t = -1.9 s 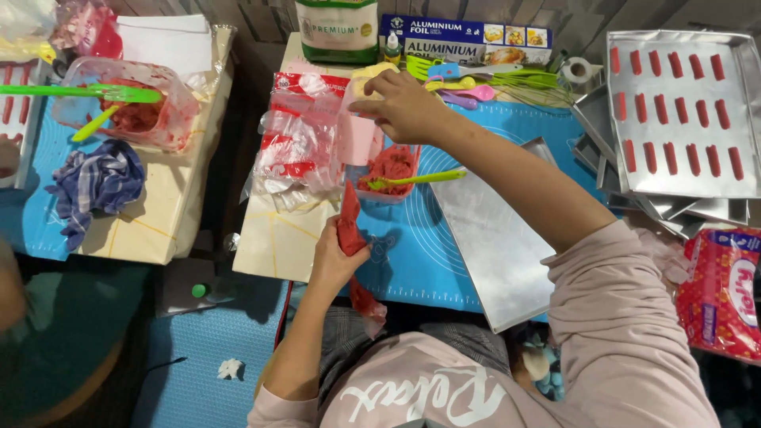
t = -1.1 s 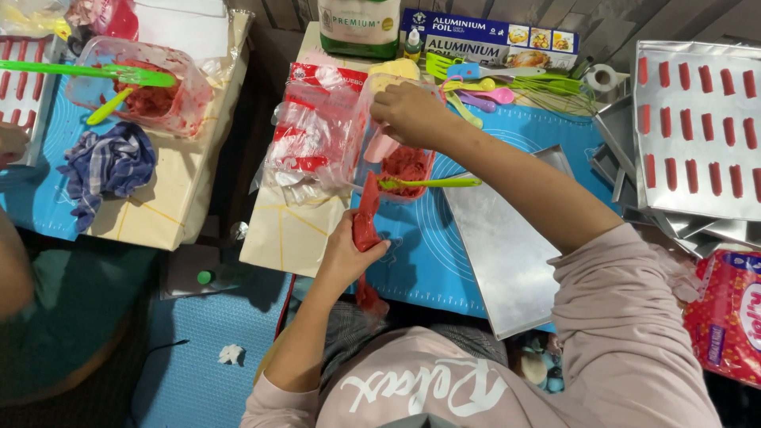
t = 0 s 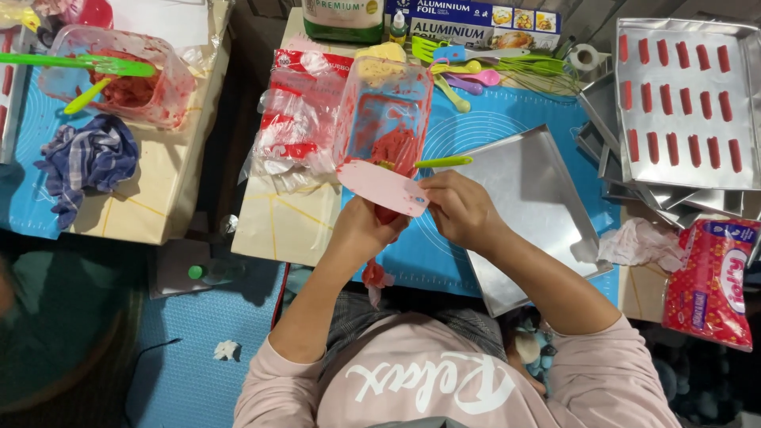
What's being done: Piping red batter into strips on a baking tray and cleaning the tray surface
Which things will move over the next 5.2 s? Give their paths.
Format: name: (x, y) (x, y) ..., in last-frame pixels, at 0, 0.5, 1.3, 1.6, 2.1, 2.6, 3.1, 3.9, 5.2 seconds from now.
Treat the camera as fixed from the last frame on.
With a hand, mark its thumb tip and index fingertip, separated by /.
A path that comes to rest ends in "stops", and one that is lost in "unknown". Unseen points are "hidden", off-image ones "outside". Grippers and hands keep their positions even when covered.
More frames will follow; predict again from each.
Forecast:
piping bag of red batter: (385, 214) (384, 200) (355, 208) (347, 210) (348, 216) (365, 216) (365, 211) (371, 212) (361, 213)
pink dough scraper: (383, 188) (414, 122) (401, 116) (399, 131) stops
left hand: (408, 223)/(393, 210) (401, 217)/(379, 195) (364, 200)/(367, 191) (354, 205)/(358, 196) (356, 211)/(361, 200) (379, 214)/(377, 201) (382, 217)/(377, 203) (392, 225)/(373, 206) (381, 225)/(366, 212)
right hand: (422, 191)/(426, 195) (450, 137)/(454, 145) (429, 105)/(426, 103) (424, 119)/(416, 120) (523, 90)/(502, 102) (547, 107)/(505, 120) (483, 89)/(452, 122) (577, 188)/(554, 197) (627, 353)/(592, 327)

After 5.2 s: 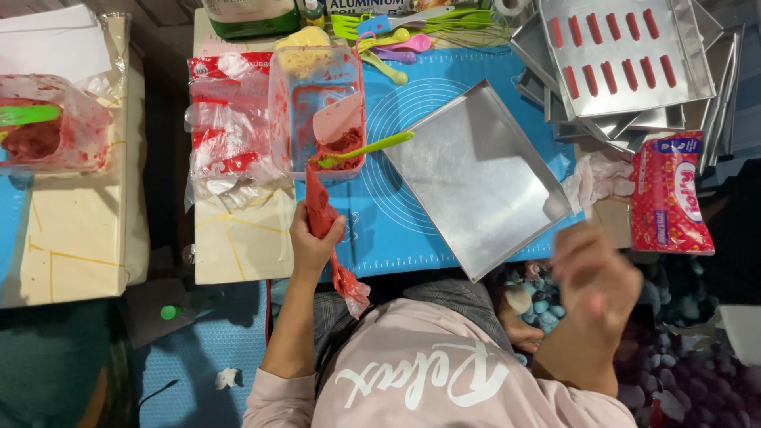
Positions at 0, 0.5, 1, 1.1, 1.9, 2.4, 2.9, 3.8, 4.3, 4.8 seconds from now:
piping bag of red batter: (319, 212) (314, 214) (314, 216) (309, 213) (377, 203) (363, 202) (343, 208) (341, 222) (345, 212) (339, 209)
left hand: (342, 219)/(325, 209) (337, 218)/(320, 208) (335, 220)/(317, 208) (333, 217)/(314, 203) (416, 227)/(396, 193) (399, 208)/(381, 184) (349, 190)/(344, 184) (400, 227)/(423, 227) (387, 215)/(398, 252) (385, 216)/(379, 236)

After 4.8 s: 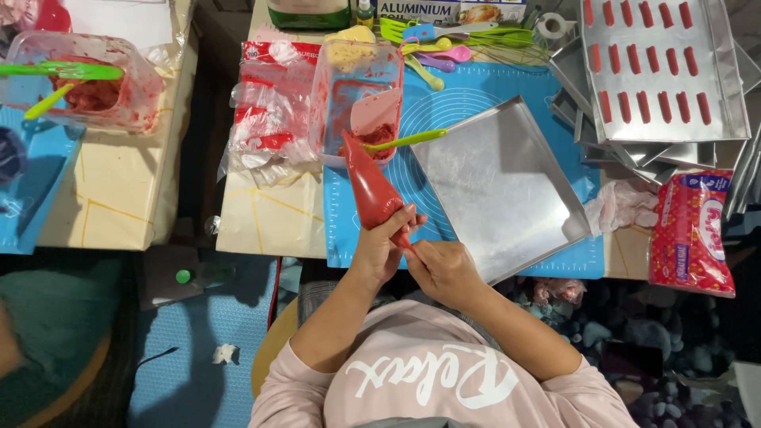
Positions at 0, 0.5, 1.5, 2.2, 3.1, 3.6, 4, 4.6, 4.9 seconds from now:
piping bag of red batter: (373, 194) (378, 189) (466, 226) (469, 187) (473, 189) (465, 184) stops
left hand: (416, 206)/(407, 225) (399, 206)/(406, 184) (492, 210)/(483, 206) (482, 164)/(480, 174) (487, 167)/(484, 178) (475, 163)/(470, 177) (471, 163)/(467, 176) stops
right hand: (408, 250)/(423, 269) (426, 239)/(428, 263) (486, 264)/(485, 273) (477, 212)/(486, 224) (482, 211)/(490, 226) (472, 202)/(483, 217) stops

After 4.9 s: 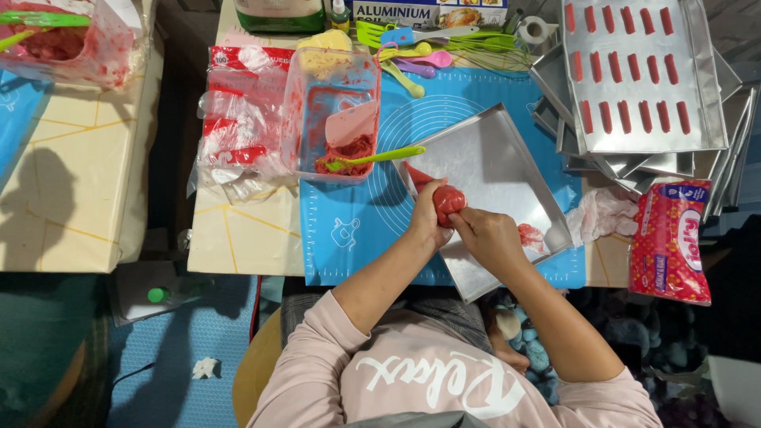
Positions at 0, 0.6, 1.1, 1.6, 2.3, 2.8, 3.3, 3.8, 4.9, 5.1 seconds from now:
piping bag of red batter: (445, 200) (447, 203) (449, 210) (451, 215) (454, 220) (454, 219) (453, 219) (463, 200) (459, 192) (459, 193)
left hand: (449, 177)/(448, 189) (449, 181)/(451, 193) (451, 184)/(452, 198) (453, 191)/(453, 205) (454, 196)/(453, 212) (455, 194)/(455, 210) (454, 194)/(460, 209) (460, 177)/(462, 192) (449, 171)/(453, 185) (449, 171)/(453, 185)
right hand: (452, 215)/(465, 233) (453, 219)/(467, 239) (454, 225)/(469, 246) (456, 230)/(472, 252) (458, 236)/(474, 258) (459, 237)/(472, 256) (460, 237)/(472, 252) (472, 219)/(482, 235) (468, 206)/(478, 224) (468, 206)/(479, 225)

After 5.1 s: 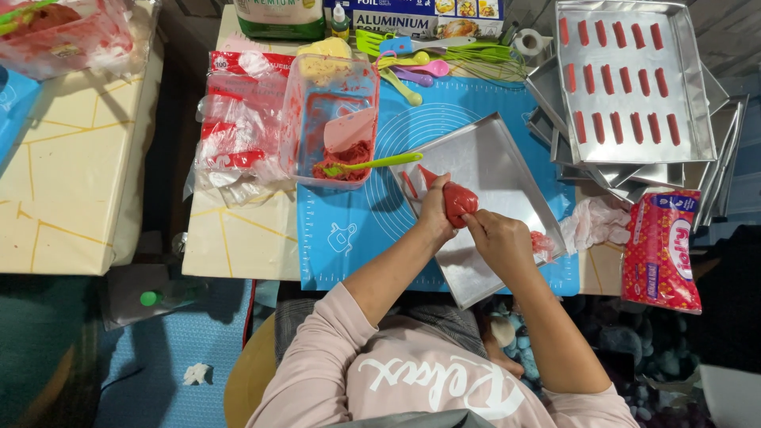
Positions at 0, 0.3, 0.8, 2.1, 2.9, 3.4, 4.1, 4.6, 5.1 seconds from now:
piping bag of red batter: (455, 200) (457, 201) (460, 208) (466, 222) (468, 224) (467, 224) (480, 196) (476, 192) (475, 193)
left hand: (446, 179)/(450, 192) (448, 180)/(451, 194) (450, 186)/(451, 201) (460, 196)/(459, 215) (461, 199)/(459, 218) (462, 199)/(460, 218) (466, 165)/(468, 179) (461, 163)/(466, 174) (459, 164)/(465, 175)
right hand: (465, 213)/(475, 232) (466, 217)/(476, 235) (468, 221)/(478, 239) (476, 242)/(487, 258) (478, 245)/(489, 261) (476, 243)/(488, 261) (493, 211)/(501, 228) (487, 206)/(496, 225) (486, 207)/(495, 224)

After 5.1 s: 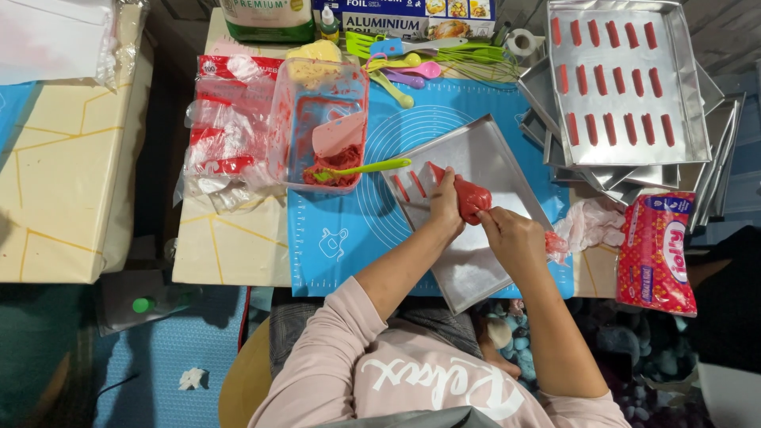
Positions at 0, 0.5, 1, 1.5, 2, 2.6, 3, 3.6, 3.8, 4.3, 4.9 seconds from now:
piping bag of red batter: (468, 197) (470, 200) (474, 207) (478, 215) (479, 220) (482, 222) (481, 222) (493, 195) stops
left hand: (453, 168)/(459, 179) (454, 170)/(458, 182) (455, 174)/(465, 189) (458, 181)/(469, 199) (460, 185)/(469, 204) (462, 187)/(471, 206) (461, 187)/(470, 205) (469, 166)/(484, 175) (469, 161)/(483, 169) (467, 162)/(478, 169) (469, 166)/(476, 174)
right hand: (480, 212)/(489, 229) (482, 214)/(489, 231) (485, 223)/(491, 239) (487, 233)/(496, 248) (490, 240)/(499, 253) (492, 241)/(502, 255) (492, 242)/(502, 257) (509, 214)/(515, 230) (507, 207)/(514, 224) stops

